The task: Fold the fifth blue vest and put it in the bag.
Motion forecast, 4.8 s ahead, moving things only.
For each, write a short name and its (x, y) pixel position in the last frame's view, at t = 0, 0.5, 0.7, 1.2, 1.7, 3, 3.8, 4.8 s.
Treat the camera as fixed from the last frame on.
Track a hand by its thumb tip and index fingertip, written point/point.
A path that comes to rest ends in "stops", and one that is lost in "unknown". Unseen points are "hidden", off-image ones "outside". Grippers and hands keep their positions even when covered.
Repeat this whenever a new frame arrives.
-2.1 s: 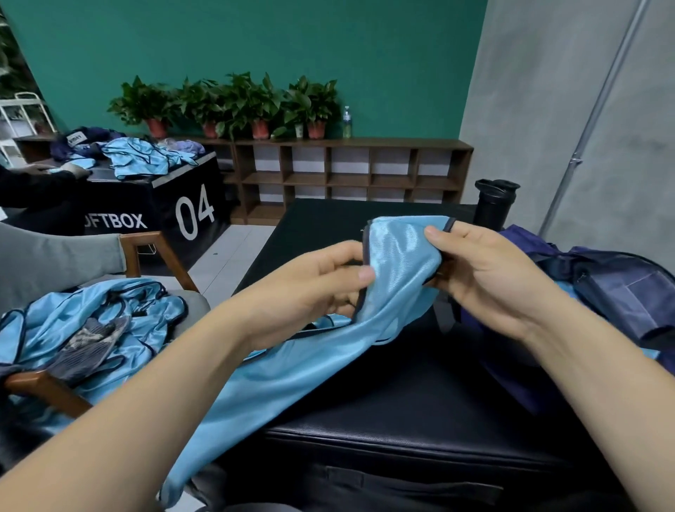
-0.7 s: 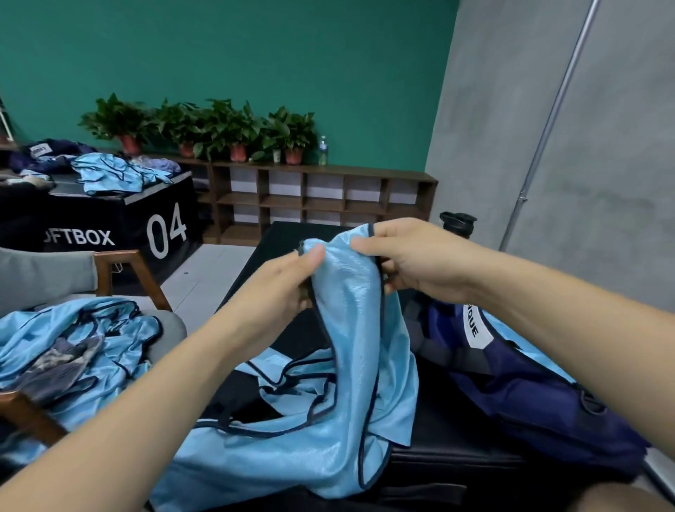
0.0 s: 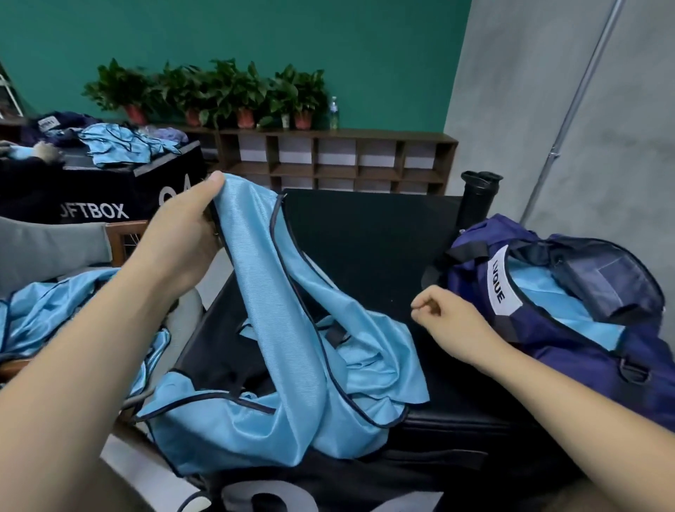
light blue vest with black trim: (295, 369) (299, 377) (301, 382) (320, 408) (308, 400) (308, 345) (341, 310) (325, 308)
left hand: (222, 174)/(247, 187) (257, 198)/(273, 209) (299, 230)/(308, 241) (377, 345)/(381, 320) (349, 283)/(357, 283) (243, 153)/(254, 147) outside (105, 13)/outside
right hand: (413, 315)/(416, 316) (381, 380)/(394, 373) (384, 343)/(399, 347) (402, 305)/(406, 310) (376, 318)/(377, 324) (482, 190)/(475, 199) outside (557, 3)/(528, 40)

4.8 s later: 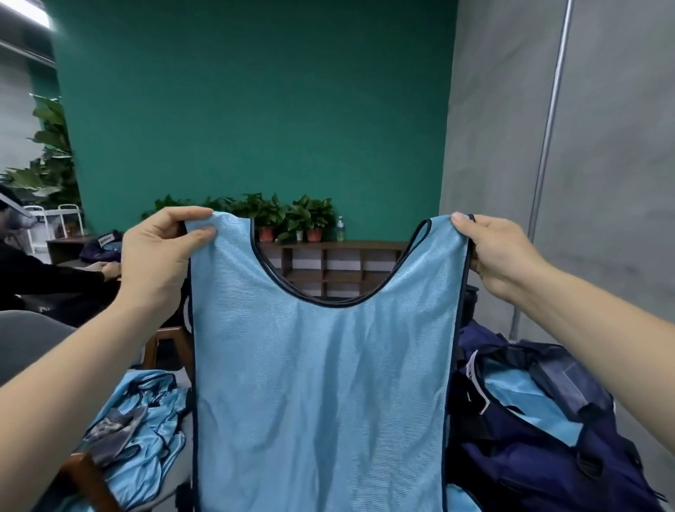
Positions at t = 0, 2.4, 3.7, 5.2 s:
light blue vest with black trim: (327, 401) (327, 421) (336, 403) (340, 402)
left hand: (215, 231)/(209, 215) (283, 322)/(279, 320) (346, 505)/(344, 478) (283, 366)/(284, 365)
right hand: (453, 216)/(444, 229) (397, 332)/(396, 326) (384, 481)/(387, 463) (387, 375)/(395, 383)

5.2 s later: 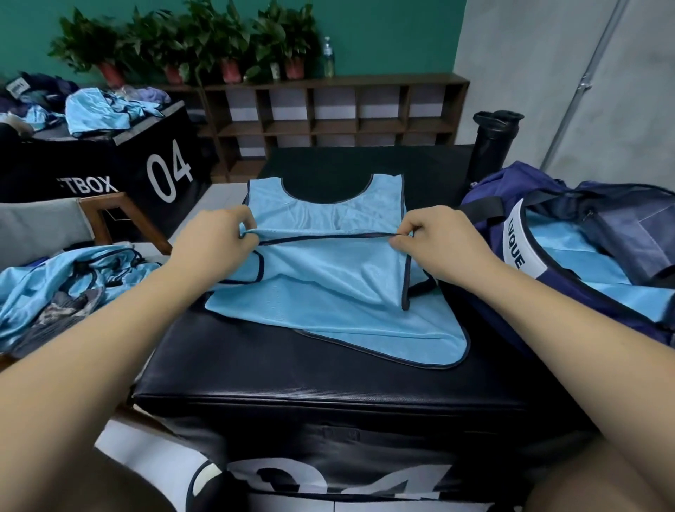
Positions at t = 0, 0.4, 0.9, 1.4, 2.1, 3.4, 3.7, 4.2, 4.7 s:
light blue vest with black trim: (329, 277) (331, 272) (336, 268) (328, 270) (326, 271) (316, 289) (318, 290) (323, 291) (333, 288)
left hand: (248, 233)/(249, 232) (275, 222)/(278, 213) (304, 319)/(304, 308) (333, 346)/(334, 337) (268, 323)/(270, 317) (160, 391)/(183, 388) (190, 370)/(196, 372) (281, 283)/(286, 277) (334, 271)/(332, 244)
right hand: (394, 238)/(405, 248) (418, 210)/(409, 216) (390, 294)/(392, 295) (370, 346)/(375, 346) (380, 348)/(390, 352) (407, 403)/(419, 383) (399, 370)/(416, 361) (396, 256)/(416, 245) (397, 285)/(382, 256)

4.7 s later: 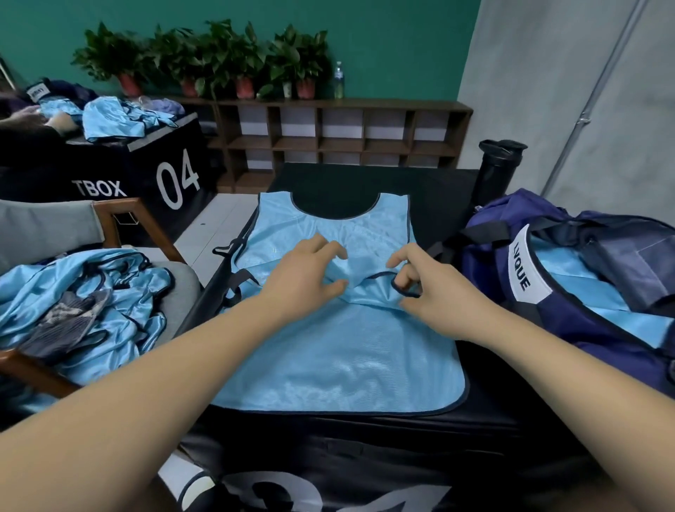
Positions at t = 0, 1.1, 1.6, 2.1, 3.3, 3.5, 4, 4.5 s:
light blue vest with black trim: (343, 301) (356, 309) (333, 304) stops
left hand: (344, 284)/(343, 258) (349, 293)/(363, 288) (275, 275)/(285, 280) (334, 381)/(299, 324) (183, 380)/(207, 385) (180, 388)/(207, 394) (221, 329)/(223, 333) (253, 302)/(259, 303)
right hand: (405, 301)/(393, 272) (419, 296)/(424, 298) (439, 315)/(447, 317) (437, 323)/(443, 326) (474, 368)/(452, 384) (471, 375)/(455, 397) (442, 326)/(438, 331) (405, 295)/(404, 291)

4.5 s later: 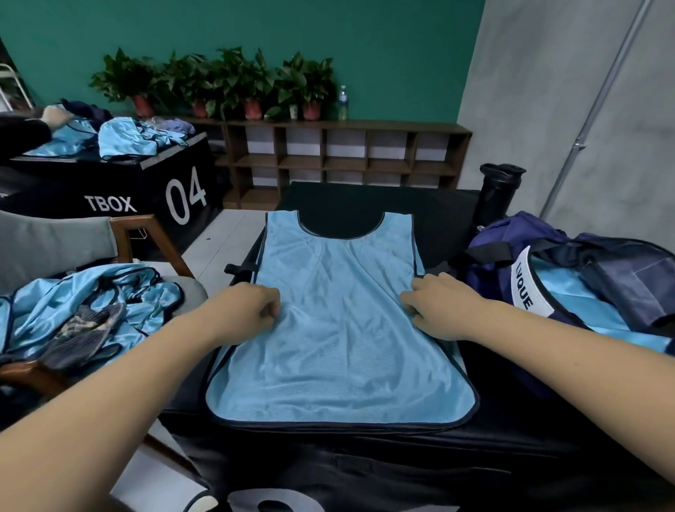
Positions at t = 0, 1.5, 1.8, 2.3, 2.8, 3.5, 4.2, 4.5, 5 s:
light blue vest with black trim: (340, 320) (344, 317) (347, 312) (351, 314) (340, 313) (339, 306) (337, 300) (339, 299) (340, 340)
left hand: (265, 318)/(271, 318) (294, 279)/(282, 283) (302, 270)/(291, 275) (306, 269)/(294, 272) (300, 240)/(295, 240) (285, 215)/(285, 209) (287, 218)/(280, 219) (271, 221)/(262, 222) (263, 272)/(253, 272)
right hand: (412, 313)/(410, 308) (425, 251)/(433, 258) (409, 222)/(411, 221) (395, 223)/(398, 216) (400, 228)/(405, 221) (398, 227)/(403, 215) (404, 224)/(406, 222) (410, 216)/(413, 210) (416, 253)/(417, 246)

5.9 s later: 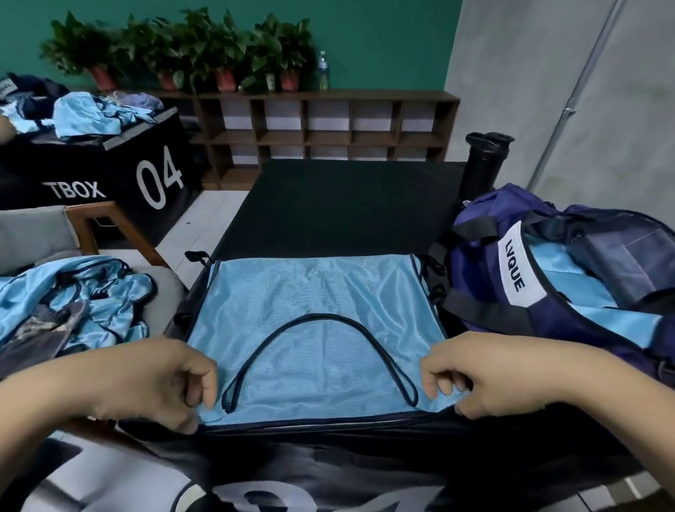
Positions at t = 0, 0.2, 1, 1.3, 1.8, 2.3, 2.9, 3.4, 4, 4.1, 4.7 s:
light blue vest with black trim: (319, 340) (317, 341) (318, 339) (303, 335) (301, 326) (304, 331) (292, 309) (295, 310) (320, 349) (318, 345) (313, 324)
left hand: (199, 431)/(210, 410) (206, 381)/(214, 385) (213, 325)/(189, 322) (223, 292)/(201, 294) (243, 253)/(239, 251) (311, 260)/(310, 244) (385, 385)/(363, 357) (311, 375)/(302, 364) (262, 331)/(253, 331) (258, 320)/(249, 319) (249, 287)/(244, 288)
right hand: (461, 405)/(432, 394) (444, 381)/(428, 378) (445, 346)/(418, 343) (404, 374)/(404, 365) (329, 400)/(314, 375) (424, 350)/(390, 333) (407, 344)/(394, 335) (405, 338)/(404, 336) (398, 315)/(381, 294) (394, 306)/(378, 282) (377, 268)/(371, 254)

